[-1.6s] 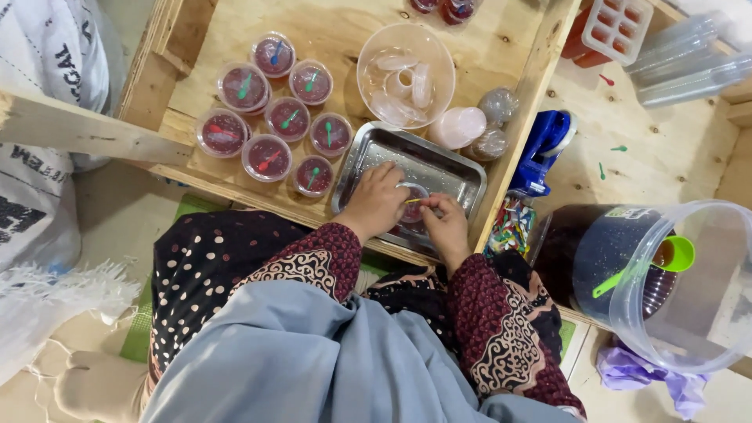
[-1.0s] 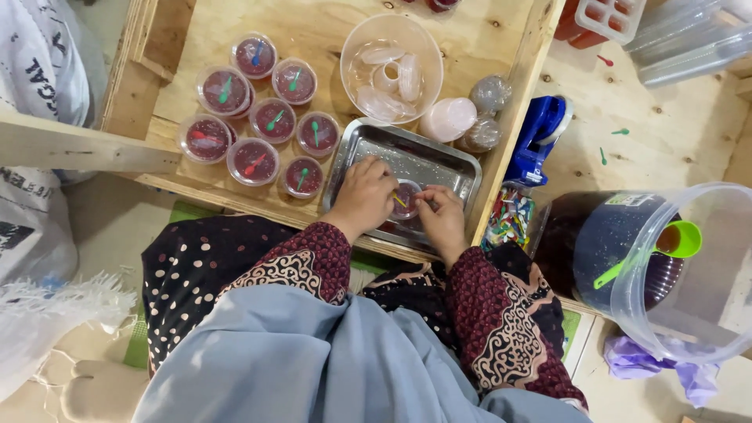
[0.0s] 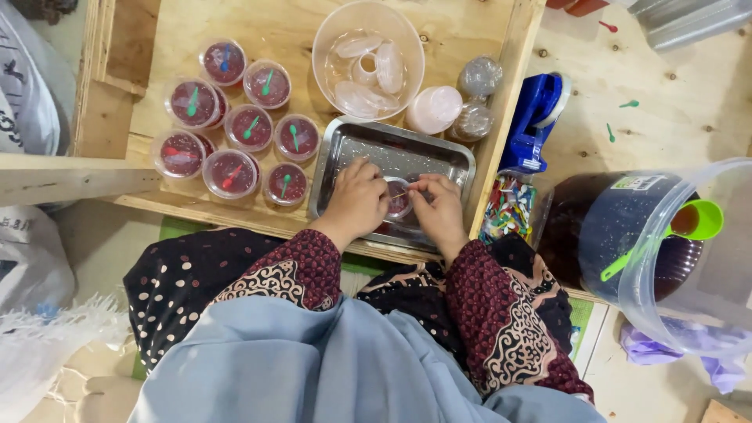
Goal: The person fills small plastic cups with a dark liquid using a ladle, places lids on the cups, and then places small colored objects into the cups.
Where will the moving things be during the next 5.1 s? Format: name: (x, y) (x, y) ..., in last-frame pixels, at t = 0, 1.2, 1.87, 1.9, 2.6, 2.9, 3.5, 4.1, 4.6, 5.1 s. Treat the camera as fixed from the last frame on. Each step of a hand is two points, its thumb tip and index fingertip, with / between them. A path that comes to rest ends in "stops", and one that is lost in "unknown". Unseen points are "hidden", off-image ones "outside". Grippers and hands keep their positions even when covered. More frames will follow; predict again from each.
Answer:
left hand: (387, 200)/(381, 195) (399, 201)/(397, 196) (394, 190)/(395, 185) (393, 189)/(394, 184) (396, 184)/(391, 164) (399, 185)/(393, 167) (400, 184)/(393, 169) (396, 182)/(393, 171) (398, 185)/(390, 173) (395, 186)/(388, 177)

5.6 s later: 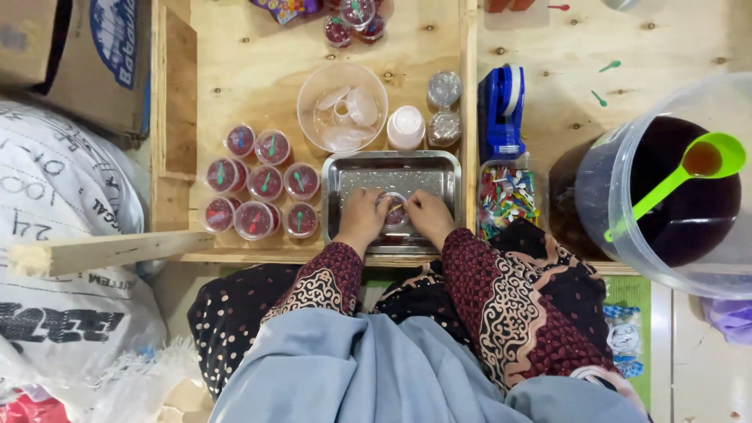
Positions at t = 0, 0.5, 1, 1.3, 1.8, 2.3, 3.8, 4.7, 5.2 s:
lidded cup of dark red liquid: (394, 211) (389, 205) (390, 203) (393, 202) (376, 198) (293, 209) stops
tiny yellow spoon: (395, 208) (392, 204) (388, 203) (390, 202) (371, 196) (287, 208) (291, 214) stops
left hand: (389, 200)/(382, 195) (368, 266)/(364, 246) (380, 245)/(380, 220) (385, 242)/(381, 216) (332, 206)/(335, 193) (231, 175)/(232, 155) (445, 358)/(453, 325) (462, 341)/(468, 317) (395, 335)/(403, 307)
right hand: (406, 204)/(410, 212) (407, 202)/(406, 194) (394, 224)/(388, 194) (394, 224)/(388, 192) (373, 219)/(368, 190) (294, 231)/(282, 204) (454, 352)/(460, 327) (476, 345)/(480, 334) (455, 294)/(466, 284)

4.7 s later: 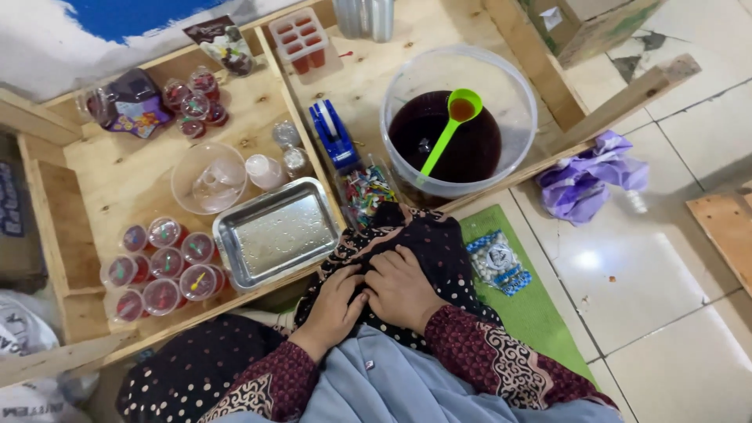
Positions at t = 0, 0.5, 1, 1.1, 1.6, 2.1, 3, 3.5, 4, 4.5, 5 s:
small clear plastic cup: (261, 168) (261, 168) (261, 168) (261, 168) (261, 168) (263, 152) (309, 199) (315, 272) (317, 275) (317, 267) (321, 261)
left hand: (365, 296)/(365, 277) (310, 318)/(310, 293) (304, 279)/(304, 261) (304, 277)/(301, 259) (300, 247)/(291, 234) (303, 240)/(290, 224) (308, 248)/(285, 224) (330, 295)/(307, 253) (331, 300)/(306, 253) (331, 290)/(303, 240) (336, 283)/(307, 231)
right hand: (367, 289)/(368, 280) (350, 265)/(356, 255) (314, 259)/(319, 252) (305, 262)/(311, 257) (312, 225)/(312, 217) (258, 164)/(256, 134) (302, 194)/(311, 182) (344, 271)/(333, 263) (427, 160)/(423, 155) (420, 155)/(411, 151) (423, 141)/(422, 138)

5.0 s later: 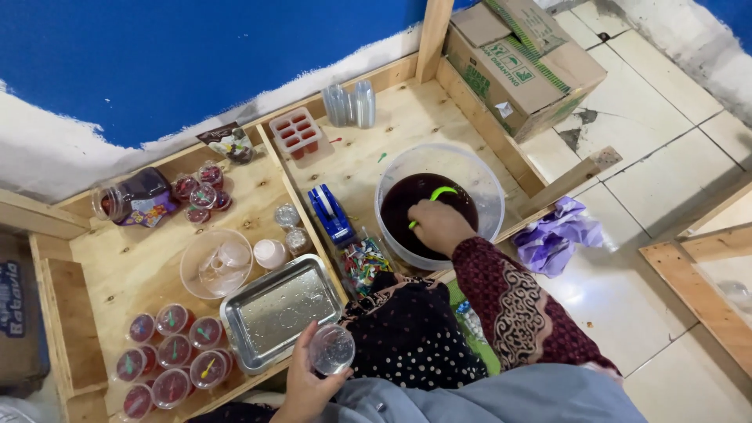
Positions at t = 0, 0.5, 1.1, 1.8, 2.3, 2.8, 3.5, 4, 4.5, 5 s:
small clear plastic cup: (331, 350) (346, 346) (368, 333) (396, 274) (431, 219) (449, 206) (440, 214) (411, 236) (406, 242) (406, 245)
green plastic ladle: (436, 196) (428, 211) (426, 207) (446, 217) (490, 199) (505, 199) (503, 202) (466, 229) (476, 216) (476, 220)
left hand: (349, 374)/(316, 322) (360, 372)/(334, 321) (381, 358)/(359, 309) (417, 299)/(388, 253) (447, 243)/(418, 201) (467, 228)/(436, 187) (461, 231)/(427, 193) (430, 254)/(399, 216) (424, 263)/(394, 222) (424, 267)/(394, 226)
right hand: (417, 224)/(416, 221) (472, 206)/(470, 197) (462, 209)/(460, 201) (507, 221)/(502, 216) (588, 244)/(584, 233) (588, 270)/(591, 255) (585, 265)/(581, 252) (525, 240)/(522, 228) (487, 235)/(489, 225) (533, 241)/(527, 235)

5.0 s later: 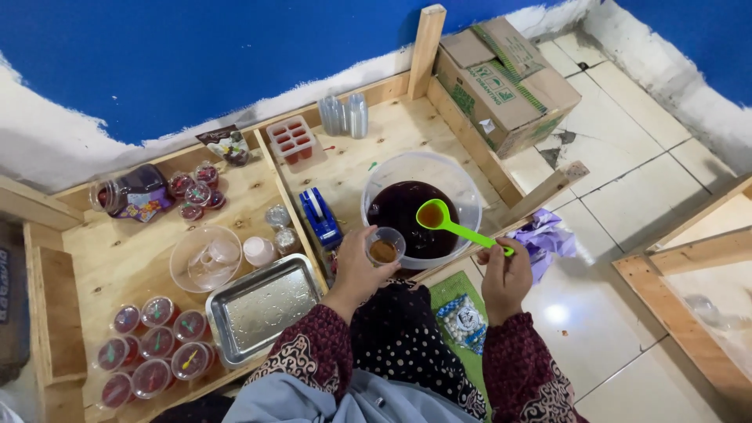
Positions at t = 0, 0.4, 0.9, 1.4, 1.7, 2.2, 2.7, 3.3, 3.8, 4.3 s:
small clear plastic cup: (384, 247) (402, 233) (409, 233) (392, 238) (394, 239) (397, 241) (403, 239) (412, 240) (400, 247) (390, 253)
left hand: (400, 268)/(373, 228) (411, 254)/(391, 215) (419, 253)/(398, 214) (407, 255)/(382, 218) (407, 257)/(383, 218) (412, 261)/(388, 221) (414, 260)/(394, 222) (421, 260)/(403, 220) (419, 267)/(391, 226) (406, 274)/(380, 234)
right hand: (499, 246)/(495, 241) (530, 280)/(532, 269) (528, 286)/(529, 277) (461, 258)/(464, 250) (452, 249)/(457, 241) (493, 261)/(493, 252) (519, 298)/(521, 287) (520, 334)/(530, 322) (493, 250)/(496, 243) (453, 243)/(457, 234)

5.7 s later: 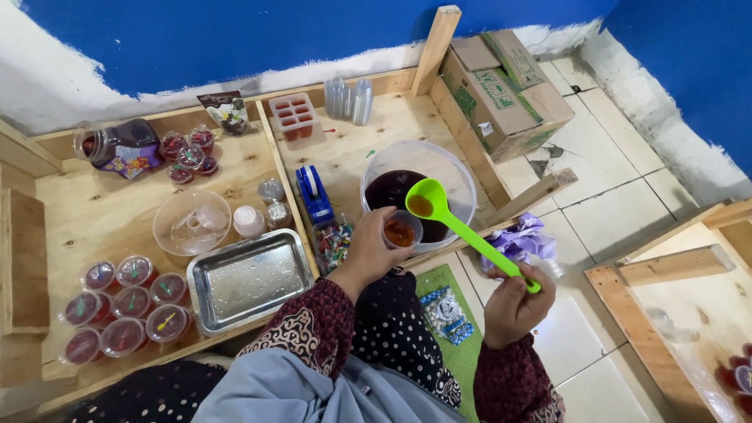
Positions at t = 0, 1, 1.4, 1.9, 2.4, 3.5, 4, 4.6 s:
small clear plastic cup: (401, 230) (387, 232) (387, 233) (396, 231) (399, 230) (383, 238) stops
left hand: (415, 253)/(393, 209) (400, 252)/(378, 213) (400, 254)/(379, 214) (404, 252)/(388, 211) (407, 252)/(390, 208) (397, 260)/(375, 217) stops
right hand: (525, 280)/(525, 268) (459, 243)/(463, 236) (498, 259)/(500, 250) (524, 310)/(529, 293) (506, 328)/(513, 308) (444, 242)/(450, 233) (461, 240)/(464, 234) (500, 271)/(502, 260)

